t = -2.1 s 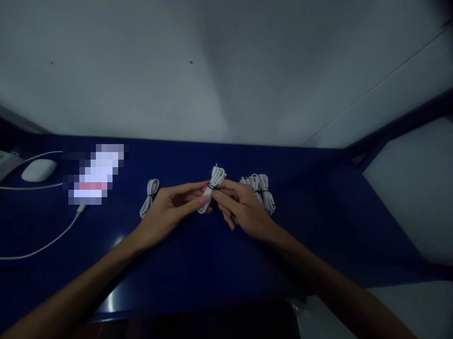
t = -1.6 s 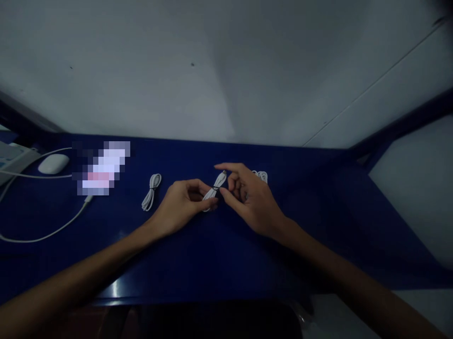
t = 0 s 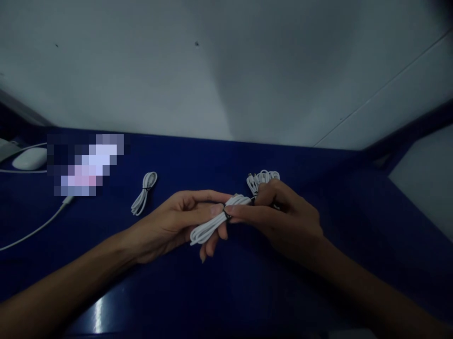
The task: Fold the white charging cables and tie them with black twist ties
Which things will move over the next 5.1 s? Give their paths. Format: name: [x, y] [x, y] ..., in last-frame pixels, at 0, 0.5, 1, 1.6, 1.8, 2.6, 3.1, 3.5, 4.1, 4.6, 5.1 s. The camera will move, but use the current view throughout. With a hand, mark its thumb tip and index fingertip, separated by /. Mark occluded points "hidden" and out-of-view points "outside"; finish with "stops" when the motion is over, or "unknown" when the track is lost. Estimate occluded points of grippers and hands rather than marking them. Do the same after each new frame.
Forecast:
coiled white charging cable: [222, 215] [223, 218] [224, 215] [222, 208] [221, 205] [223, 211] [225, 209] [225, 209] [218, 207] [217, 199] [216, 195]
black twist tie: [226, 212] [227, 215] [228, 215] [228, 207] [228, 206] [228, 212] [228, 209] [229, 206] [227, 204] [228, 199] [227, 198]
left hand: [224, 207]/[240, 202] [226, 212]/[236, 225] [223, 219]/[239, 197] [222, 206]/[236, 196] [224, 207]/[235, 195] [225, 216]/[236, 201] [222, 206]/[237, 197] [222, 209]/[232, 196] [220, 203]/[236, 196] [219, 196]/[227, 188] [221, 194]/[225, 186]
right hand: [232, 209]/[232, 213] [237, 214]/[237, 225] [244, 213]/[233, 219] [239, 204]/[238, 210] [239, 202]/[238, 212] [233, 213]/[234, 211] [234, 212]/[238, 210] [236, 208]/[240, 209] [236, 207]/[241, 207] [239, 206]/[246, 204] [239, 206]/[247, 213]

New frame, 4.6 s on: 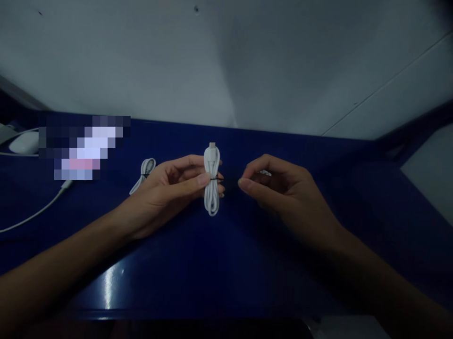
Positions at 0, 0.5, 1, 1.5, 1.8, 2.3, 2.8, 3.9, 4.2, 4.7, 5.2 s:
coiled white charging cable: [212, 180] [210, 175] [214, 186] [213, 179] [213, 177] [211, 178] [209, 178] [206, 176] [205, 175] [203, 171] [203, 169]
black twist tie: [224, 180] [222, 179] [224, 186] [223, 185] [223, 184] [221, 185] [224, 178] [224, 170] [222, 171] [219, 181] [221, 178]
left hand: [214, 177]/[223, 168] [216, 174]/[221, 166] [219, 188]/[219, 172] [221, 190]/[221, 167] [214, 189]/[217, 161] [218, 188]/[216, 163] [214, 177]/[224, 176] [212, 171]/[221, 174] [210, 166]/[221, 172] [211, 169]/[218, 171] [212, 168]/[216, 170]
right hand: [236, 188]/[243, 186] [235, 188]/[244, 195] [231, 189]/[233, 195] [232, 186]/[230, 194] [233, 185]/[232, 194] [229, 186]/[229, 196] [233, 178]/[228, 189] [245, 172]/[236, 172] [242, 178]/[233, 180] [223, 192]/[226, 197] [236, 185]/[235, 193]

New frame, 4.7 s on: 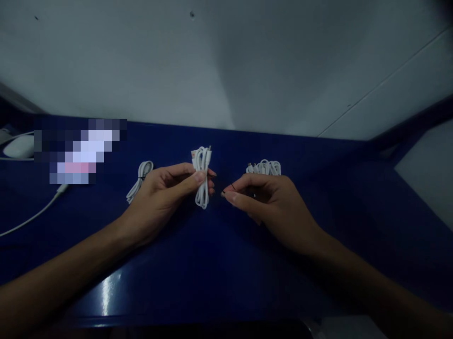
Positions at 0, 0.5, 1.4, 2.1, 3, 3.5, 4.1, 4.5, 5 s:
coiled white charging cable: [202, 176] [202, 173] [208, 183] [202, 175] [207, 183] [206, 178] [206, 174] [205, 175] [209, 177]
black twist tie: [218, 186] [220, 183] [226, 179] [222, 179] [222, 182] [226, 187] [226, 188] [227, 187] [230, 190]
left hand: [210, 174]/[216, 175] [210, 173]/[214, 175] [215, 183]/[222, 184] [207, 171]/[216, 176] [212, 178]/[220, 183] [213, 178]/[220, 180] [213, 175]/[217, 179] [213, 176]/[215, 180] [213, 179]/[223, 179]
right hand: [222, 196]/[225, 201] [234, 190]/[233, 197] [244, 173]/[244, 179] [241, 182]/[243, 191] [244, 178]/[240, 186] [230, 193]/[228, 194] [227, 205]/[230, 211] [226, 208]/[227, 208] [220, 223]/[227, 213]

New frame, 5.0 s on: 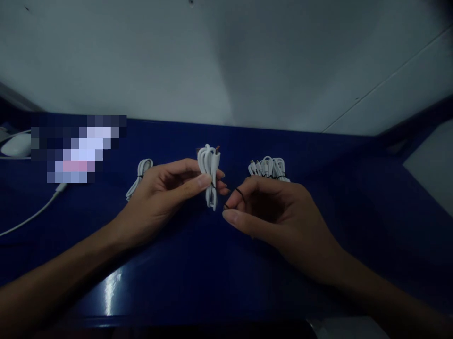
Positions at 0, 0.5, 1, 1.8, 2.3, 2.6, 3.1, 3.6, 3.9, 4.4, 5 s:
coiled white charging cable: [210, 176] [210, 177] [214, 183] [213, 183] [211, 181] [211, 183] [213, 182] [206, 184] [202, 181] [205, 181] [198, 175]
black twist tie: [232, 189] [233, 191] [224, 194] [223, 190] [223, 188] [221, 188] [218, 188] [218, 194] [216, 199] [222, 198] [223, 189]
left hand: [213, 178]/[224, 177] [215, 178]/[225, 179] [214, 185]/[226, 182] [221, 184]/[225, 189] [212, 175]/[223, 181] [212, 176]/[225, 180] [223, 197]/[227, 197] [225, 199]/[224, 196] [222, 185]/[225, 195] [223, 188]/[228, 196] [216, 178]/[228, 183]
right hand: [221, 225]/[228, 215] [219, 230]/[228, 217] [233, 193]/[231, 202] [242, 183]/[235, 190] [233, 185]/[235, 189] [234, 186]/[236, 194] [232, 186]/[231, 191] [228, 198]/[229, 201] [218, 209]/[220, 209] [216, 201]/[207, 230] [224, 194]/[242, 228]

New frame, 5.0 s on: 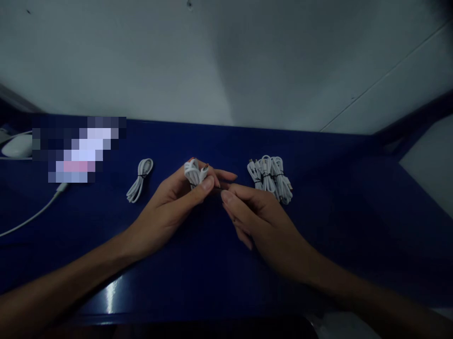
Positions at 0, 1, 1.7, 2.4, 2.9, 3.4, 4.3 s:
coiled white charging cable: [196, 175] [180, 170] [172, 168] [194, 190] [190, 185] stops
black twist tie: [221, 188] [216, 201] [221, 191] [220, 194] [221, 196] stops
left hand: [214, 178]/[225, 183] [187, 150]/[199, 177] [210, 167]/[212, 179] [222, 192]/[224, 206] [223, 188]/[218, 209] [225, 190]/[220, 208] [223, 187]/[218, 206]
right hand: [221, 193]/[239, 225] [214, 204]/[235, 229] [225, 195]/[230, 224] [221, 195]/[221, 198] [219, 201]/[221, 201] [222, 197]/[224, 200] [221, 195]/[223, 198]

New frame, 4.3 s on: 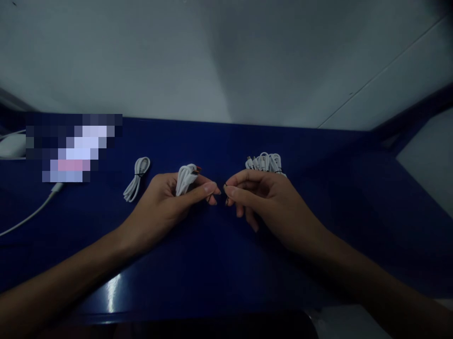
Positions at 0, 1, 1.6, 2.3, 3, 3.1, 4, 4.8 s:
coiled white charging cable: [185, 180] [185, 179] [195, 194] [185, 183] [187, 185] [185, 184] [189, 187] [183, 172]
black twist tie: [222, 192] [222, 192] [228, 190] [230, 183] [229, 187] [229, 186] [229, 187] [221, 173]
left hand: [221, 183]/[217, 203] [221, 183]/[215, 201] [227, 197]/[224, 218] [219, 186]/[217, 206] [222, 193]/[212, 213] [220, 189]/[211, 210] [223, 194]/[215, 214] [205, 169]/[211, 175]
right hand: [220, 192]/[222, 195] [221, 192]/[225, 193] [228, 181]/[231, 183] [234, 174]/[234, 176] [235, 172]/[236, 184] [236, 171]/[238, 185] [232, 171]/[235, 179] [228, 165]/[225, 172]

